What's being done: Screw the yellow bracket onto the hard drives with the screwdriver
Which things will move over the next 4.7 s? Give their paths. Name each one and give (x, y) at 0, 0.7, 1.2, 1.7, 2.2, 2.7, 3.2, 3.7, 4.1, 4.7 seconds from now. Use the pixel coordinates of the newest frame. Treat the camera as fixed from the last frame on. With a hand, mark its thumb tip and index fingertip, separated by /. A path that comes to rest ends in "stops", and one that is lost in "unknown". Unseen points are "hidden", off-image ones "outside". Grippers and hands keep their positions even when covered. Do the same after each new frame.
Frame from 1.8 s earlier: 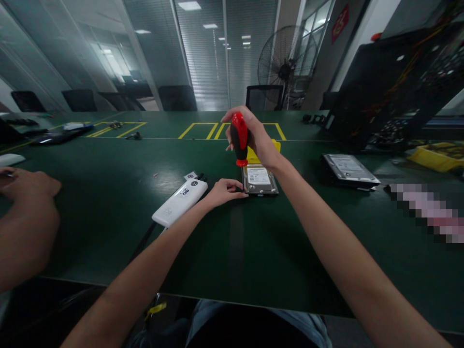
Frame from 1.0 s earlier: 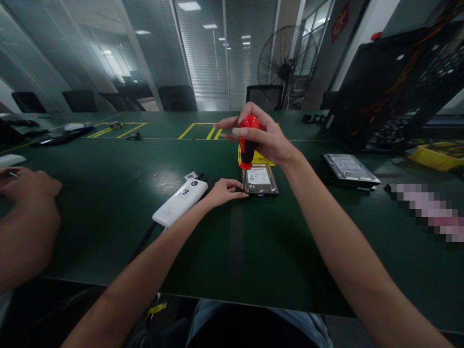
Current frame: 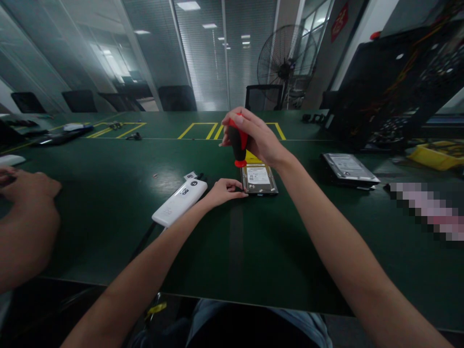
right hand: (202, 120)/(193, 126) (200, 122)/(199, 122) (210, 112)/(195, 128) (206, 127)/(210, 126) (197, 127)/(195, 121) (208, 115)/(198, 137) (203, 117)/(198, 126) (207, 110)/(192, 129) (200, 117)/(199, 130) (200, 115)/(188, 129)

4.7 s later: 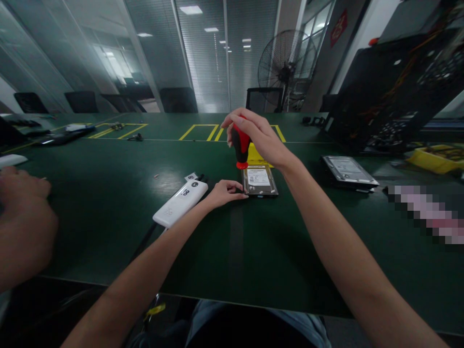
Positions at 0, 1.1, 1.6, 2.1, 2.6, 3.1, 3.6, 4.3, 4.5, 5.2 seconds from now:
right hand: (202, 119)/(190, 131) (207, 126)/(190, 127) (197, 136)/(196, 132) (204, 116)/(191, 128) (196, 128)/(195, 124) (207, 115)/(193, 125) (198, 130)/(202, 124) (212, 112)/(192, 122) (207, 118)/(195, 125) (206, 116)/(191, 132)

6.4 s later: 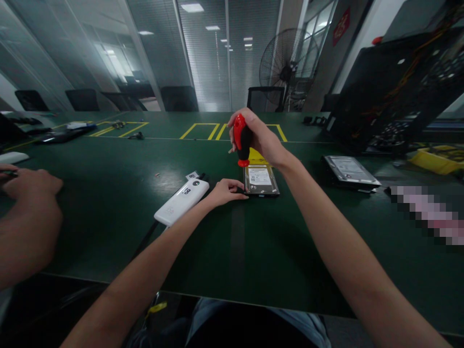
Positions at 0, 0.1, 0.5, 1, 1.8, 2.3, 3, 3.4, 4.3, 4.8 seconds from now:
right hand: (212, 114)/(196, 129) (207, 119)/(200, 128) (201, 127)/(196, 124) (202, 124)/(200, 122) (209, 122)/(210, 125) (208, 122)/(210, 129) (212, 118)/(204, 127) (204, 127)/(206, 124) (208, 118)/(202, 127) (208, 117)/(206, 124)

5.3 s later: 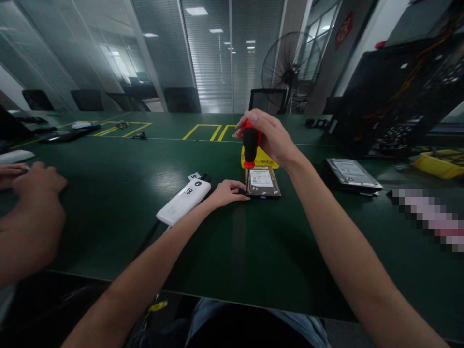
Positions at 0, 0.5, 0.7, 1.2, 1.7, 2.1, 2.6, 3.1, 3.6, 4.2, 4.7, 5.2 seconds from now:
right hand: (216, 116)/(206, 130) (212, 119)/(207, 123) (214, 120)/(209, 125) (218, 114)/(201, 126) (209, 127)/(210, 129) (206, 128)/(207, 123) (217, 116)/(206, 127) (208, 126)/(210, 128) (222, 113)/(206, 127) (215, 120)/(219, 127) (223, 112)/(210, 124) (212, 122)/(211, 126)

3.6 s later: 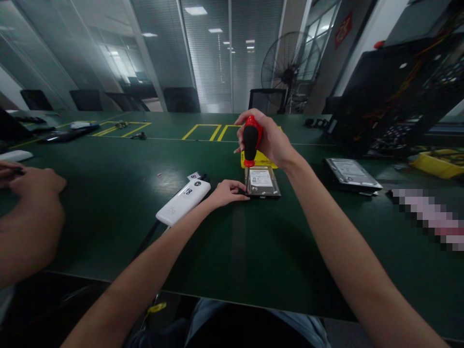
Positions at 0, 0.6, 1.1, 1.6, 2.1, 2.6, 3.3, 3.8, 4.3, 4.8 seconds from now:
right hand: (221, 113)/(205, 127) (214, 120)/(218, 127) (223, 112)/(209, 124) (211, 122)/(210, 126) (218, 117)/(205, 127) (212, 125)/(213, 127) (219, 114)/(208, 129) (217, 115)/(204, 129) (209, 123)/(209, 125) (219, 113)/(205, 126)

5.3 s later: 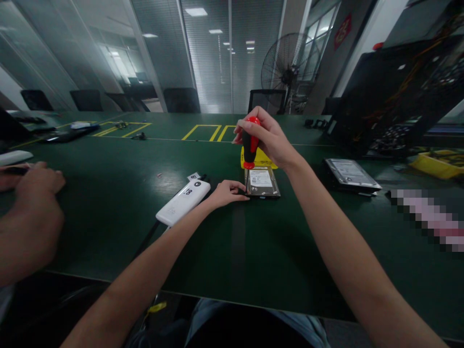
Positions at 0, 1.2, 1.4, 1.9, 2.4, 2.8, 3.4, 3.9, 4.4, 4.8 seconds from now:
right hand: (211, 124)/(210, 126) (216, 117)/(204, 130) (214, 120)/(206, 130) (206, 128)/(209, 130) (205, 127)/(208, 131) (220, 110)/(201, 129) (208, 125)/(209, 126) (208, 122)/(211, 129) (216, 115)/(208, 130) (218, 113)/(201, 129)

